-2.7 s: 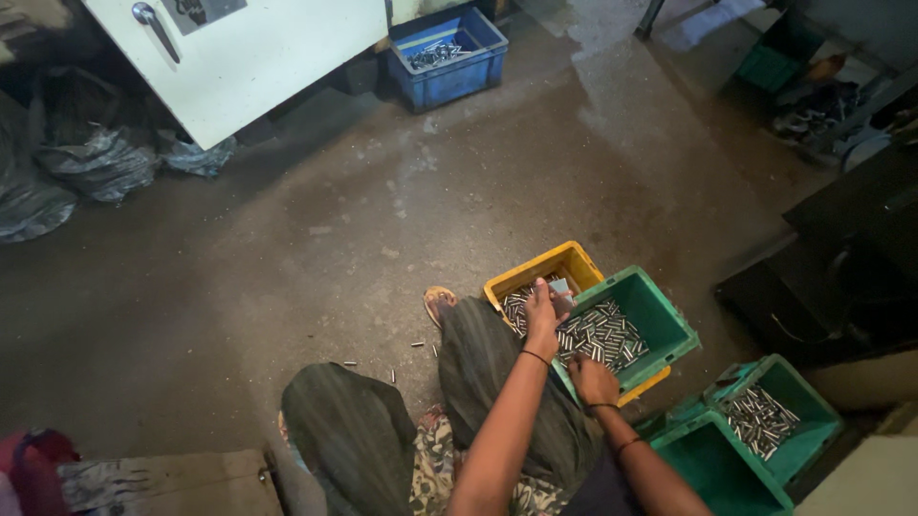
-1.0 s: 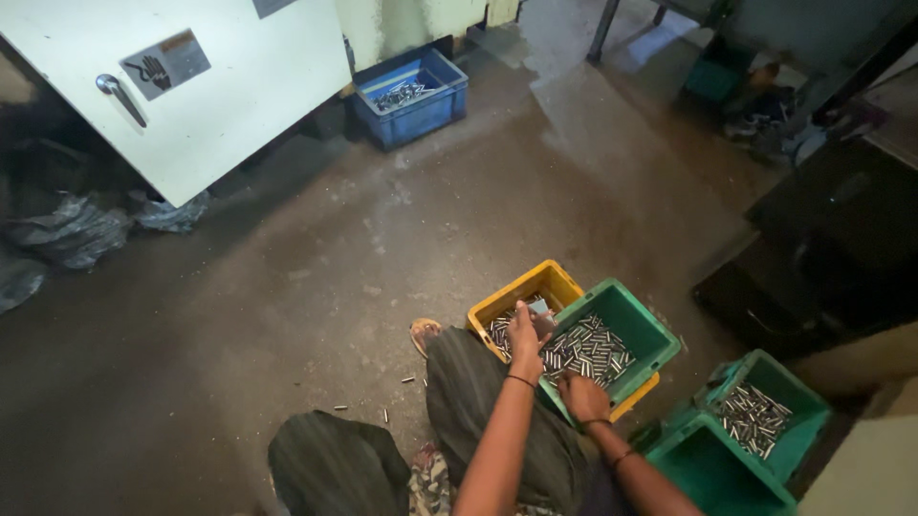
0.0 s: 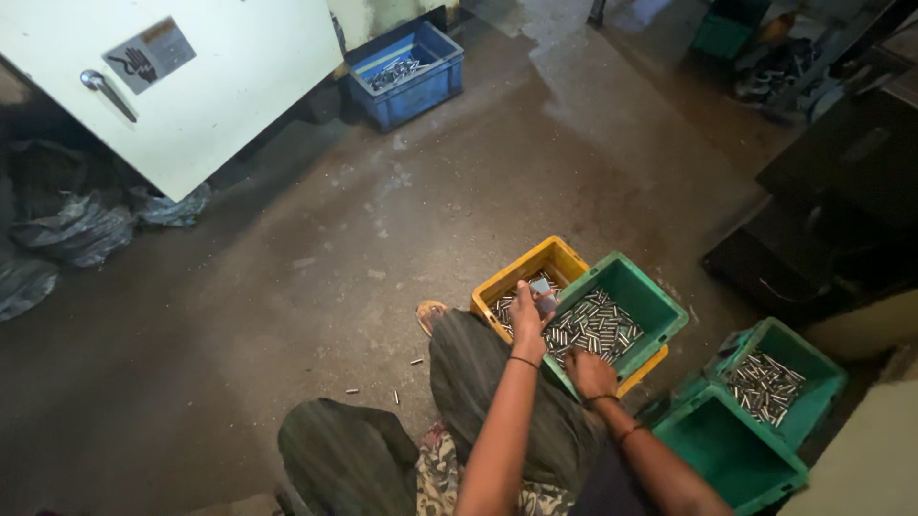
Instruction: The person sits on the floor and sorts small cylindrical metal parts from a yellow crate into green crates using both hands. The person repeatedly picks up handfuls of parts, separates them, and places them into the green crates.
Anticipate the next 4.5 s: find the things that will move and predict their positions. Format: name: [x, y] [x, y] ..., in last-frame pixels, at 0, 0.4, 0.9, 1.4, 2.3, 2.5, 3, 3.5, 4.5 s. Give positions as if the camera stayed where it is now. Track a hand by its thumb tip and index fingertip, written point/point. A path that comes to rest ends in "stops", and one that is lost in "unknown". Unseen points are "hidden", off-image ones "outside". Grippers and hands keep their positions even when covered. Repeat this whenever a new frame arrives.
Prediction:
flat slotted metal gauge: [542, 295] [544, 295] [543, 299] [543, 315] [547, 301] [548, 296] [555, 302] [550, 301] [541, 299]
right hand: [567, 357]/[571, 356] [565, 358]/[569, 356] [563, 362]/[568, 359] [561, 375]/[568, 372] [562, 361]/[567, 358] [560, 360]/[567, 358] [562, 364]/[567, 362] [561, 366]/[565, 366] [542, 369]/[541, 326]

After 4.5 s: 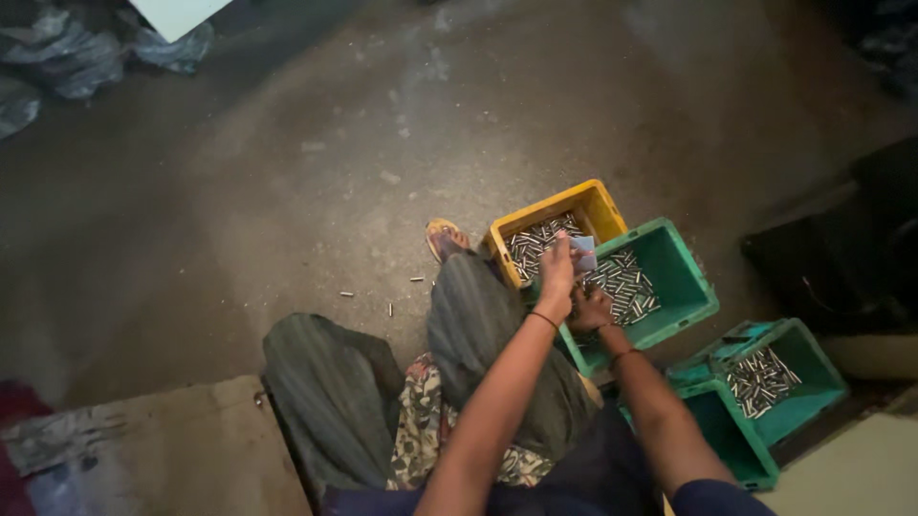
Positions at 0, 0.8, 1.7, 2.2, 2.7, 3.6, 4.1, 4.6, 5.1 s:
handful of small metal cylinders: hidden hidden hidden hidden [632, 308] [654, 295] [627, 298] [634, 291] [603, 276]
right hand: [556, 319]/[567, 277] [574, 302]/[584, 297] [572, 291]/[580, 296] [574, 313]/[572, 302] [636, 282]/[642, 285] [682, 278]/[674, 273] [643, 281]/[639, 278] [647, 268]/[652, 268] [634, 261]/[620, 258]

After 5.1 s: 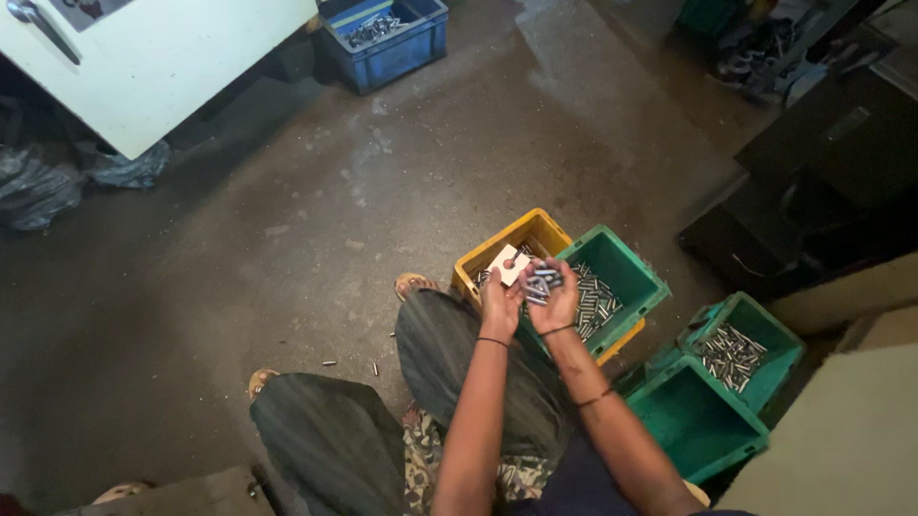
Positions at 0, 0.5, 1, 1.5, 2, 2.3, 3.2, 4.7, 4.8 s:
flat slotted metal gauge: [509, 265] [494, 260] [507, 262] [523, 269] [523, 272] [516, 283] [513, 276] [264, 255] [268, 256]
handful of small metal cylinders: [542, 284] [512, 284] [510, 290] [518, 295] [516, 294] [509, 292] [511, 292] [288, 282] [293, 287]
left hand: [494, 265]/[510, 261] [486, 267]/[500, 258] [489, 268]/[505, 270] [508, 257]/[522, 275] [508, 255]/[519, 277] [494, 255]/[508, 274] [492, 255]/[511, 271] [255, 259]/[265, 261] [255, 262]/[269, 261]
right hand: [566, 265]/[552, 265] [539, 263]/[519, 265] [536, 246]/[528, 239] [543, 260]/[540, 256] [540, 265]/[533, 265] [553, 257]/[543, 267] [532, 274]/[527, 268] [285, 277]/[288, 271] [287, 278]/[290, 272]

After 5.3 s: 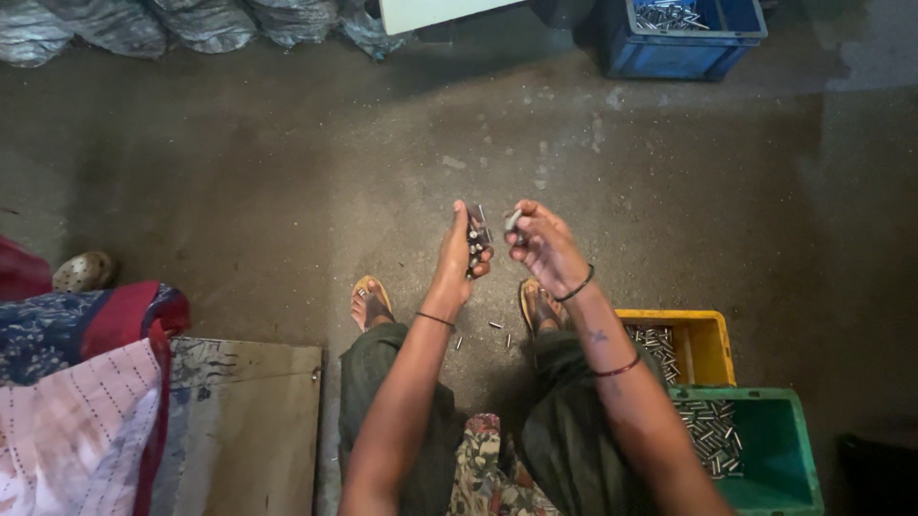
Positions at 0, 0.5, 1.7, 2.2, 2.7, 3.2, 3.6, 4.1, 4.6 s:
flat slotted metal gauge: [478, 224] [486, 236] [467, 219] [487, 240] [482, 226] [484, 219] [476, 216] [479, 214] [479, 222]
left hand: [457, 205]/[477, 226] [469, 206]/[487, 235] [446, 212]/[467, 225] [470, 204]/[483, 239] [458, 209]/[475, 229] [468, 215]/[481, 226] [465, 217]/[474, 222] [472, 220]/[478, 223] [455, 204]/[476, 229]
right hand: [517, 220]/[514, 211] [510, 237]/[502, 230] [478, 252]/[473, 247] [504, 241]/[499, 238] [529, 219]/[510, 244] [486, 253]/[483, 231] [488, 250]/[490, 241] [489, 247]/[488, 236] [518, 211]/[503, 219]

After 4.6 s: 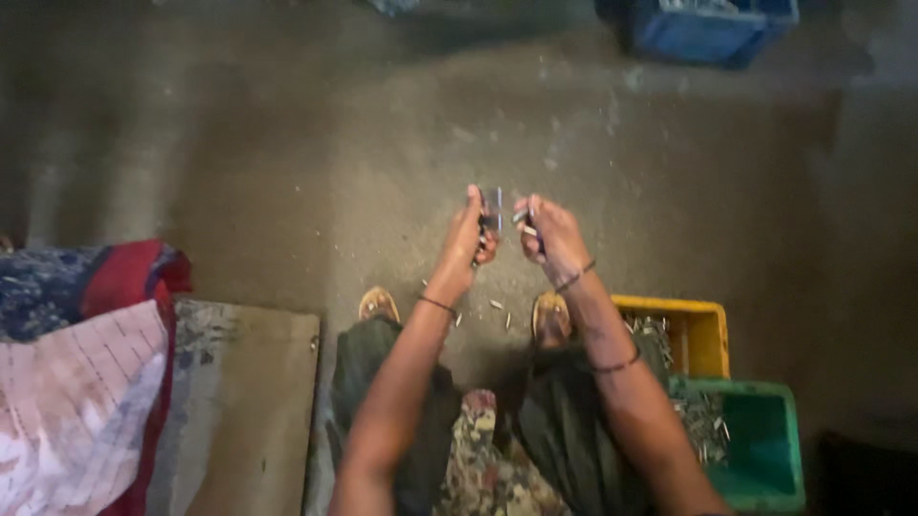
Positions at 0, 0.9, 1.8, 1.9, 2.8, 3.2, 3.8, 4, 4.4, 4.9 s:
flat slotted metal gauge: [492, 208] [495, 213] [463, 197] [463, 206] [483, 222] [474, 210] [467, 210] [472, 206] [480, 217] [476, 214]
left hand: [469, 188]/[488, 215] [471, 186]/[492, 213] [444, 199]/[469, 208] [444, 195]/[467, 212] [461, 188]/[477, 219] [449, 190]/[474, 212] [443, 192]/[475, 205] [450, 189]/[478, 204] [457, 191]/[483, 210] [456, 194]/[486, 214]
right hand: [534, 200]/[518, 207] [516, 210]/[503, 209] [495, 225]/[486, 223] [511, 217]/[499, 215] [497, 222]/[492, 220] [522, 200]/[506, 223] [495, 228]/[496, 225] [507, 217]/[499, 211] [498, 221]/[495, 211] [499, 227]/[491, 214]

